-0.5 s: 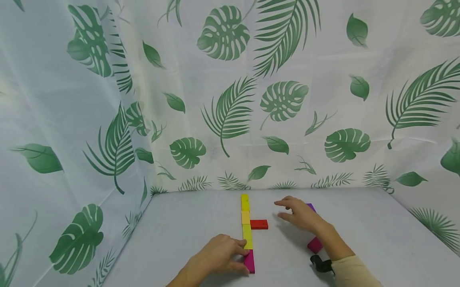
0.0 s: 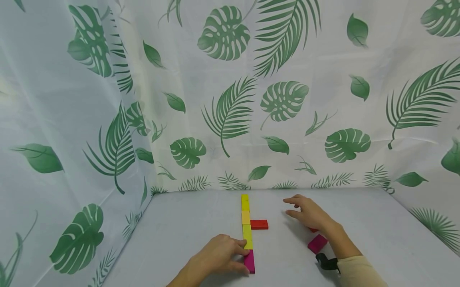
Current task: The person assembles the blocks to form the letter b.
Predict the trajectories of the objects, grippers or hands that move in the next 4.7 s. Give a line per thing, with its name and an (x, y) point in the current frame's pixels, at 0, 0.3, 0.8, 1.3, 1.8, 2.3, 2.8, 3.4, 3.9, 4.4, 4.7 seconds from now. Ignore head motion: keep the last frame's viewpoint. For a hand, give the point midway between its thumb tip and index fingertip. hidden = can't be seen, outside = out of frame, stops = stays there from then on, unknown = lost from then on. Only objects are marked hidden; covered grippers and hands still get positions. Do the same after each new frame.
red block: (313, 230) (313, 230) (313, 230) (313, 230) (313, 230) (310, 223) (309, 224) (298, 225) (288, 227) (284, 227) (281, 227)
right hand: (291, 206) (294, 207) (298, 208) (304, 210) (308, 212) (310, 216) (310, 219) (298, 222) (289, 224) (287, 224) (284, 225)

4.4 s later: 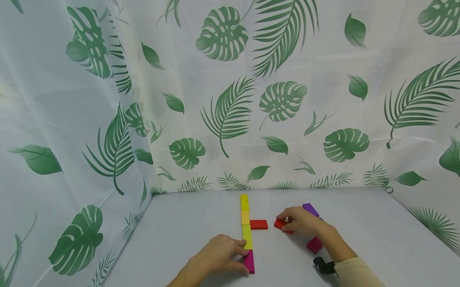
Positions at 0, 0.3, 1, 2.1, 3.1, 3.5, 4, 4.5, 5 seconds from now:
right hand: (286, 224) (283, 225) (280, 225) (279, 226) (279, 227) (279, 227) (279, 227) (282, 221) (289, 213)

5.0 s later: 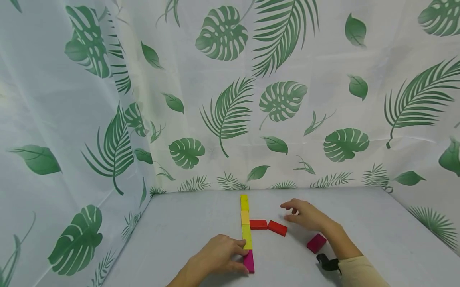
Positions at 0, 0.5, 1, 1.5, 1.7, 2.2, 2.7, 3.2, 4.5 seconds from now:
purple block: (309, 209) (309, 209) (309, 209) (309, 209) (309, 209) (308, 210) (306, 211) (301, 214) (298, 221)
right hand: (289, 213) (298, 208) (304, 206) (307, 207) (309, 207) (311, 210) (309, 212) (304, 215) (302, 220)

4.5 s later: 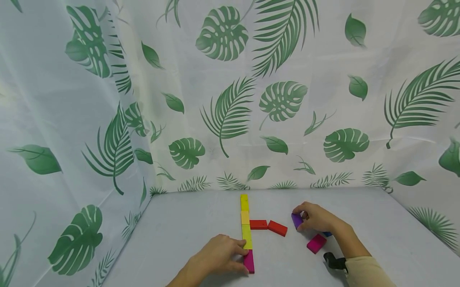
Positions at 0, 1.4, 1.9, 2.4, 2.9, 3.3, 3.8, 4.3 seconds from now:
purple block: (298, 221) (296, 234) (296, 238) (296, 239) (294, 242) stops
right hand: (302, 220) (303, 234) (302, 238) (304, 239) (303, 241) stops

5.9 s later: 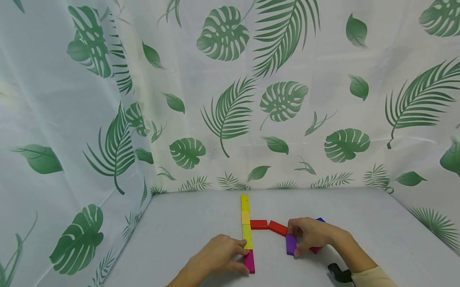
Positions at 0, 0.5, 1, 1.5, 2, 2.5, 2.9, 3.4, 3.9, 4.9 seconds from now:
right hand: (299, 244) (299, 244) (298, 244) (299, 244) (298, 244) (299, 240) (302, 231) (314, 220) (320, 218) (323, 223)

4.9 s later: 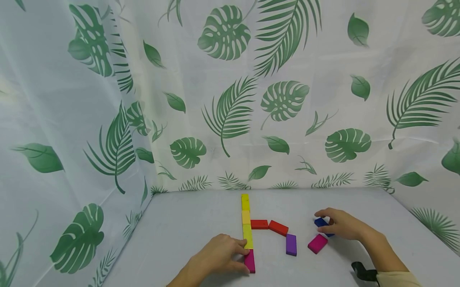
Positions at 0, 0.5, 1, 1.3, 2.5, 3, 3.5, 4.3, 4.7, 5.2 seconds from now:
blue block: (324, 226) (324, 226) (324, 227) (324, 227) (317, 223) (308, 223) (302, 224) (293, 228) (288, 231) (285, 234)
right hand: (323, 223) (325, 224) (324, 224) (324, 224) (318, 221) (310, 222) (304, 223) (294, 228) (289, 232) (286, 235)

